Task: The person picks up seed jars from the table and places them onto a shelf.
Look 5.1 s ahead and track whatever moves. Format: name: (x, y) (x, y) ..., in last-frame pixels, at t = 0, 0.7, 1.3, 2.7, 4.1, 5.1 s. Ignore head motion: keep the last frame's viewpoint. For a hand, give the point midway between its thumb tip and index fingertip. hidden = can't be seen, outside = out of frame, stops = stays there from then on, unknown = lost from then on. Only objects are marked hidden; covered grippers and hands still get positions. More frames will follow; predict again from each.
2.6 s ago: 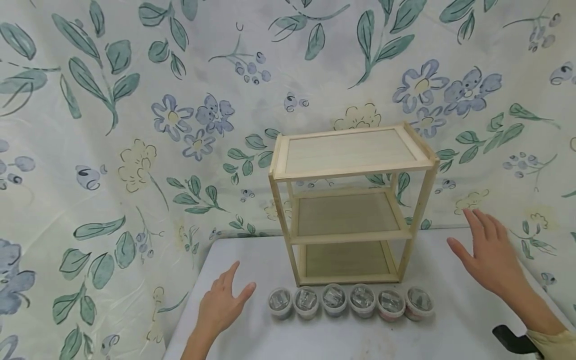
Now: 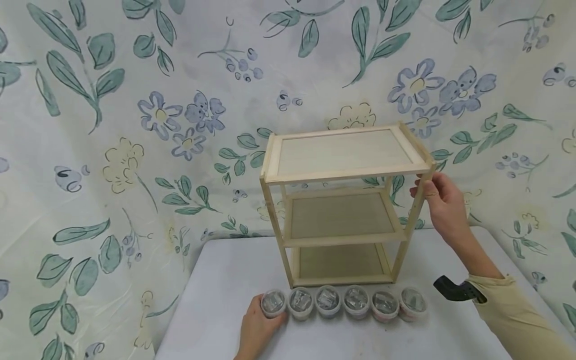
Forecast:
seed jar with red and black label: (274, 305) (274, 305) (269, 307) (239, 222) (319, 142) (387, 136)
left hand: (262, 302) (261, 302) (257, 303) (229, 222) (305, 147) (373, 136)

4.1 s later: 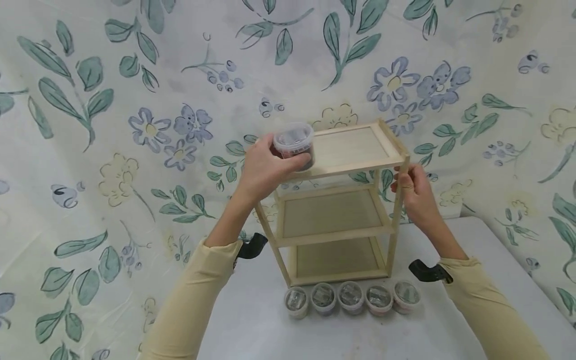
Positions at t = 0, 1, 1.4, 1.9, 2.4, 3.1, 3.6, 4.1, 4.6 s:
seed jar with red and black label: (295, 146) (364, 135) (371, 136) stops
left hand: (283, 151) (350, 136) (356, 137) (354, 139) (352, 137) (340, 132) (312, 141) (288, 176) (276, 229)

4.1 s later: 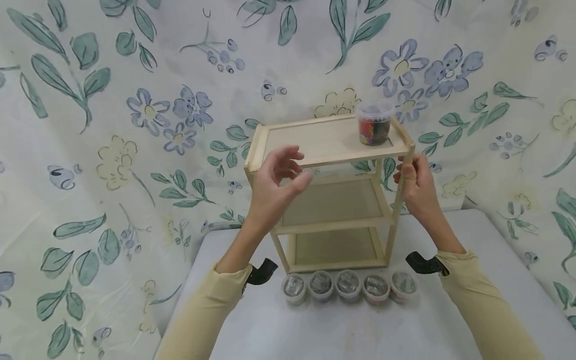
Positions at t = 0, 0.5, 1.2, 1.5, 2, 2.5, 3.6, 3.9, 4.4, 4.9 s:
seed jar with yellow label: (294, 289) (294, 289) (294, 289) (294, 289) (292, 289) (293, 289) (292, 289) (292, 289) (282, 280) (265, 251)
left hand: (289, 163) (276, 218) (268, 258) (271, 269) (281, 281) (284, 282) (284, 283) (284, 284) (274, 272) (259, 243)

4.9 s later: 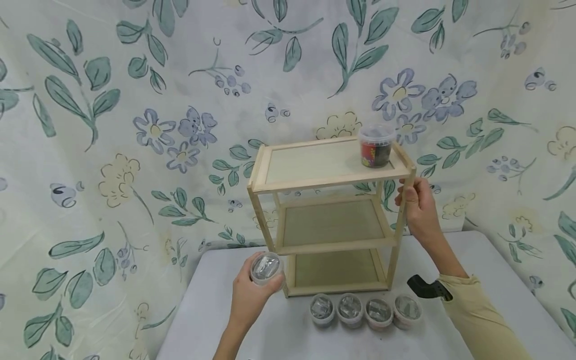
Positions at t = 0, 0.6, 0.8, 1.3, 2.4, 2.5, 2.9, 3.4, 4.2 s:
seed jar with yellow label: (267, 270) (238, 228) (231, 209) (246, 157) (278, 156) stops
left hand: (260, 261) (232, 220) (226, 201) (238, 146) (267, 147) (267, 147) (268, 149) (266, 147) (258, 147)

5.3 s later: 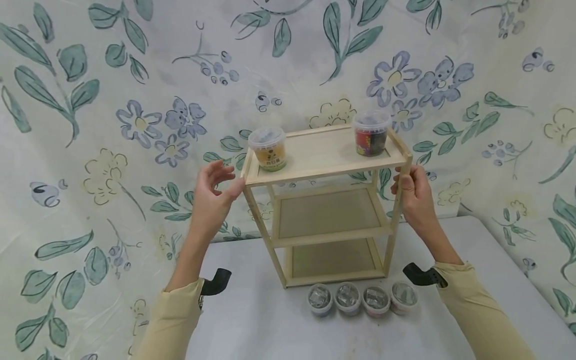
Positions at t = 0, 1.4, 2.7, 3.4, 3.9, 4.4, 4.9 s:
seed jar with green label: (320, 300) (320, 300) (319, 299) (318, 299) (318, 298) (319, 298) (315, 281)
left hand: (220, 172) (278, 280) (310, 293) (310, 294) (309, 294) (309, 294) (305, 275)

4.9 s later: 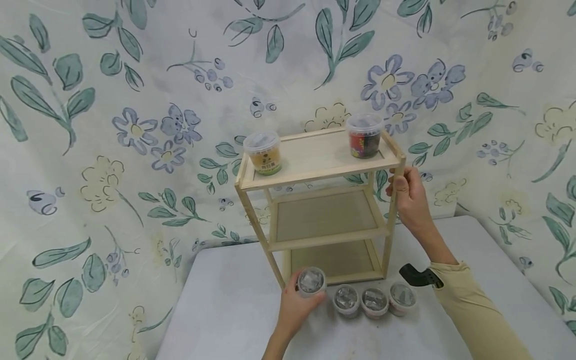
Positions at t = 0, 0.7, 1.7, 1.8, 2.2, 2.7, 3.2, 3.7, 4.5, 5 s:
seed jar with green label: (311, 284) (319, 251) (345, 208) (346, 207) (359, 204) stops
left hand: (302, 278) (310, 246) (335, 202) (335, 200) (347, 196) (349, 198) (348, 198) (345, 198) (317, 216) (304, 250)

